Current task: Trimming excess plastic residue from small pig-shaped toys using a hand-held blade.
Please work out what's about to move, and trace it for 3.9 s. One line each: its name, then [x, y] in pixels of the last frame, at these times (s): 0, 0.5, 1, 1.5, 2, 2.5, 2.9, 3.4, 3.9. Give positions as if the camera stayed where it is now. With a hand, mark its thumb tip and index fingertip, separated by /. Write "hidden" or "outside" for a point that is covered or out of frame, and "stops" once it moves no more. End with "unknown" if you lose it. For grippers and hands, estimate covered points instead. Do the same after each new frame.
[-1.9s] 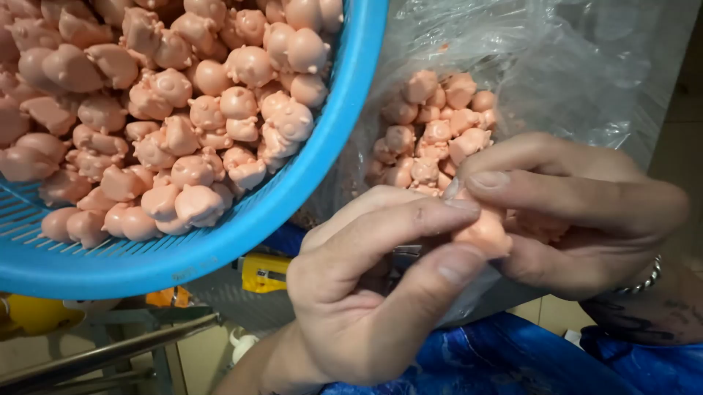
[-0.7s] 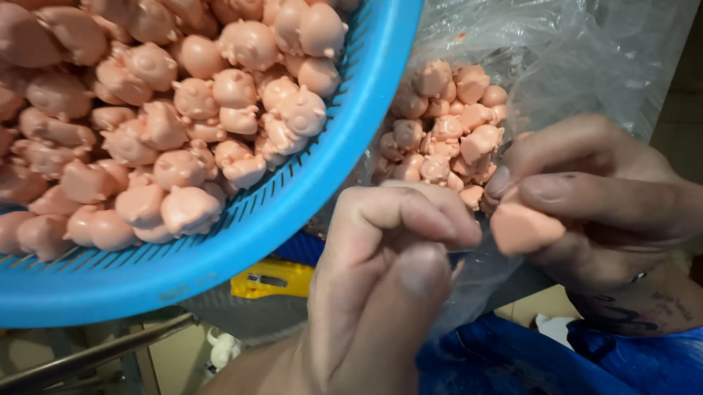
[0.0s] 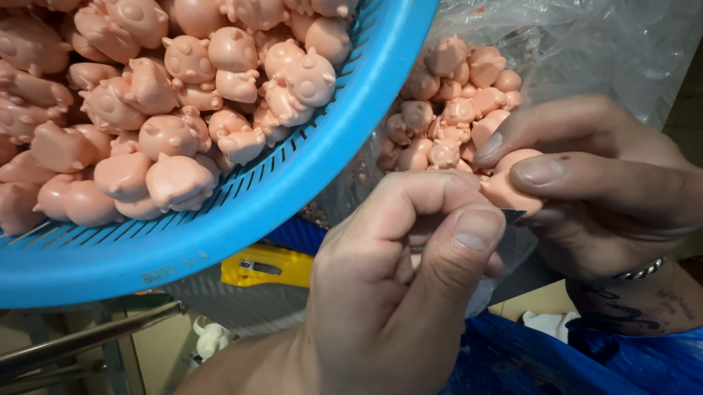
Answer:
slim snap-off craft knife: [510, 216] [497, 214] [487, 218] [486, 219] [488, 214] [487, 204] [494, 201] [491, 199] [502, 213]
pink plastic pig toy: [516, 184] [518, 188] [514, 188] [508, 189] [517, 202] [522, 198] [540, 182] [532, 178] [520, 201]
left hand: [479, 230]/[483, 209] [471, 223]/[482, 212] [459, 226]/[475, 219] [449, 222]/[472, 217] [453, 226]/[472, 216] [453, 216]/[466, 204] [462, 221]/[468, 206] [458, 216]/[465, 202] [475, 224]/[484, 205]
right hand: [523, 221]/[524, 188] [525, 221]/[519, 185] [501, 196]/[519, 177] [516, 212]/[508, 177] [548, 204]/[512, 168] [547, 213]/[515, 154] [618, 195]/[529, 139] [526, 222]/[540, 140] [541, 224]/[523, 177]

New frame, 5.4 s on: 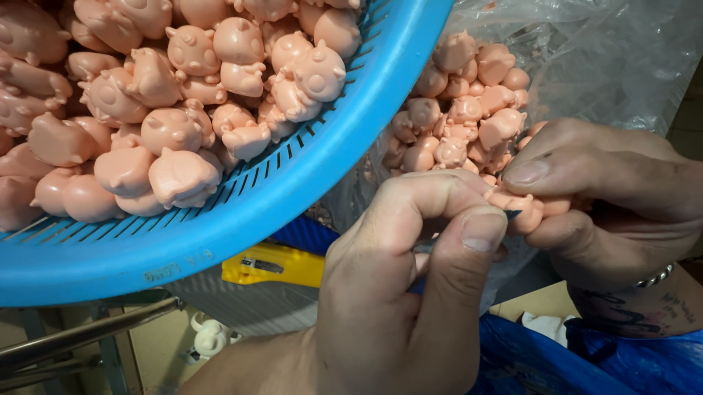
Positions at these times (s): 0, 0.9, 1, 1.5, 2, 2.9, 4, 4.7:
slim snap-off craft knife: [510, 214] [504, 207] [503, 203] [506, 200] [491, 214] [508, 207] [494, 197] [491, 198]
pink plastic pig toy: [527, 206] [543, 166] [542, 171] [545, 187] [506, 115] [481, 80] stops
pink plastic pig toy: hidden hidden hidden hidden [655, 150] [545, 148] [535, 180] [522, 186]
left hand: [488, 224]/[489, 205] [479, 232]/[488, 227] [467, 227]/[479, 212] [472, 220]/[466, 202] [446, 224]/[452, 213] [472, 228]/[471, 205] [476, 220]/[472, 193] [465, 215]/[471, 202]
right hand: [531, 232]/[518, 183] [558, 206]/[574, 165] [546, 204]/[584, 117] [540, 218]/[567, 142] [626, 133]/[655, 36] [670, 139]/[513, 92] [540, 214]/[548, 138] [504, 192]/[529, 151]

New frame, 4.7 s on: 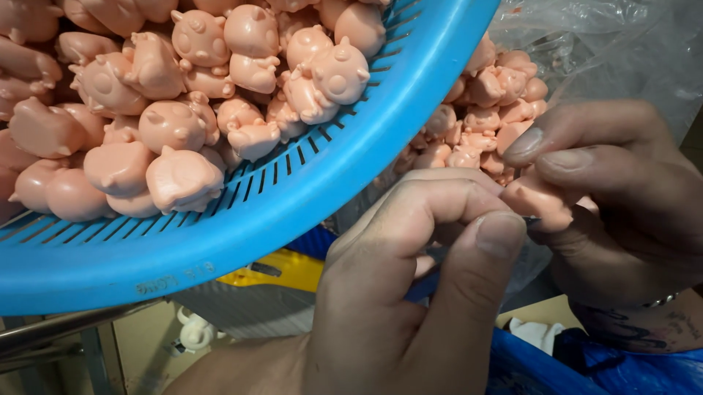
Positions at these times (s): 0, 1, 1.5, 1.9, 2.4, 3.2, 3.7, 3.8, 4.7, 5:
slim snap-off craft knife: [528, 219] [467, 286] [549, 234] [537, 222] [516, 219] [521, 228] stops
pink plastic pig toy: [540, 200] [575, 179] [586, 176] [574, 199] [569, 200] [569, 203] [566, 190] [566, 193] [569, 194] [559, 192]
left hand: [499, 236]/[503, 221] [568, 280]/[550, 274] [517, 242]/[530, 223] [516, 232]/[505, 209] [489, 231]/[493, 215] [509, 246]/[522, 231] [478, 233]/[488, 227] [480, 236]/[493, 220] [488, 235]/[499, 219] [484, 233]/[497, 219]
right hand: [519, 204]/[552, 165] [580, 210]/[631, 58] [584, 207]/[638, 145] [569, 224]/[598, 147] [541, 221]/[594, 153] [547, 231]/[587, 160] [534, 194]/[573, 152] [545, 219]/[575, 156] [548, 213]/[570, 156] [542, 222]/[562, 157]

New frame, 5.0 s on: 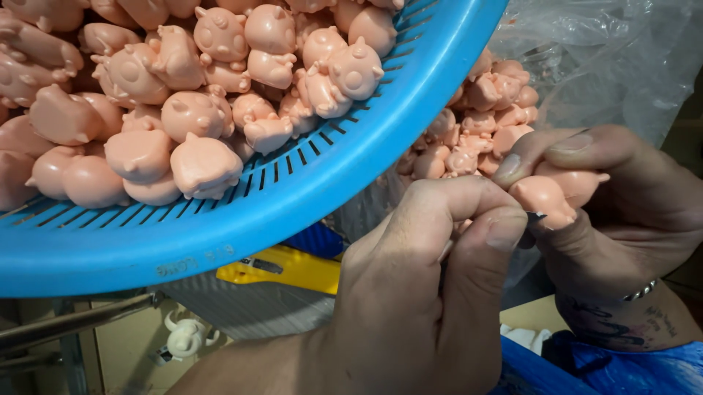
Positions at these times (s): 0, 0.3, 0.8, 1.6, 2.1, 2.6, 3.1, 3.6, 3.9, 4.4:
slim snap-off craft knife: [534, 217] [539, 219] [548, 219] [539, 232] [540, 214] [547, 224] [550, 212] [559, 213] [530, 226] [484, 245]
pink plastic pig toy: [557, 192] [559, 192] [561, 192] [554, 198] [553, 192] [547, 192] [573, 185] [598, 189] [614, 193] [622, 192]
left hand: [501, 223]/[510, 212] [503, 225]/[516, 219] [516, 223]/[520, 214] [523, 223]/[529, 219] [514, 216]/[514, 212] [526, 228]/[525, 218] [516, 221]/[522, 208] [527, 227]/[525, 206] [578, 265]/[575, 235] [627, 250]/[625, 251]
right hand: [541, 220]/[559, 159] [544, 224]/[557, 155] [547, 217]/[552, 157] [546, 220]/[551, 163] [551, 220]/[539, 156] [540, 210]/[524, 165] [565, 215]/[596, 133] [583, 204]/[630, 132] [610, 206]/[630, 125] [627, 201]/[603, 140]

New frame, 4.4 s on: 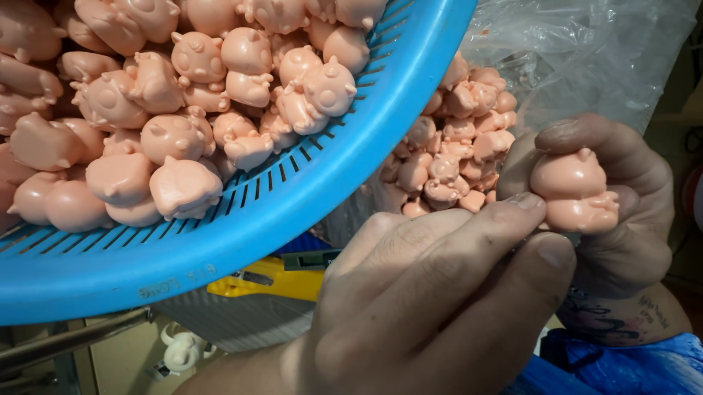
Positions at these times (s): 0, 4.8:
slim snap-off craft knife: [439, 250] [506, 208]
pink plastic pig toy: [574, 192] [545, 217]
left hand: [563, 249]/[559, 249] [557, 282]/[565, 253]
right hand: [578, 201]/[555, 143] [564, 253]/[544, 168]

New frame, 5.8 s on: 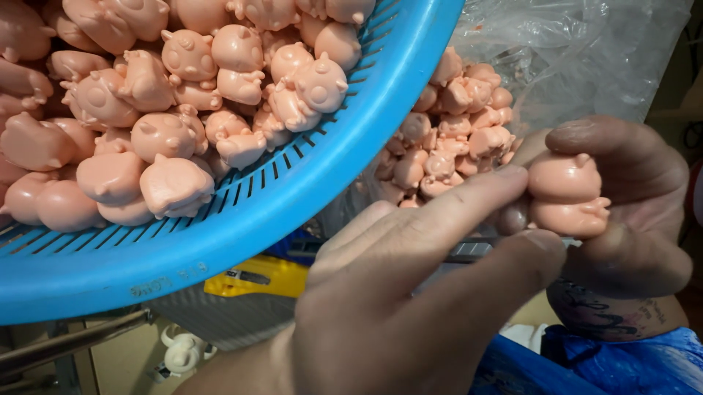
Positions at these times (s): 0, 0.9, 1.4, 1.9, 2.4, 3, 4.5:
slim snap-off craft knife: [470, 250] [489, 252] [494, 255] [492, 248] [472, 246] [484, 207] [503, 220]
pink plastic pig toy: [567, 195] [571, 202] [570, 204] [558, 209] [555, 207] [533, 184] [562, 183]
left hand: [544, 274]/[549, 242] [560, 258]/[541, 216] [564, 256]/[551, 226] [561, 248]/[550, 223] [519, 260]/[558, 227] [462, 235]/[473, 206] [470, 237]/[482, 226]
right hand: [595, 242]/[566, 138] [603, 245]/[562, 141] [603, 249]/[564, 145] [580, 251]/[550, 158] [571, 253]/[555, 155] [510, 229]/[601, 161] [564, 210]/[548, 133]

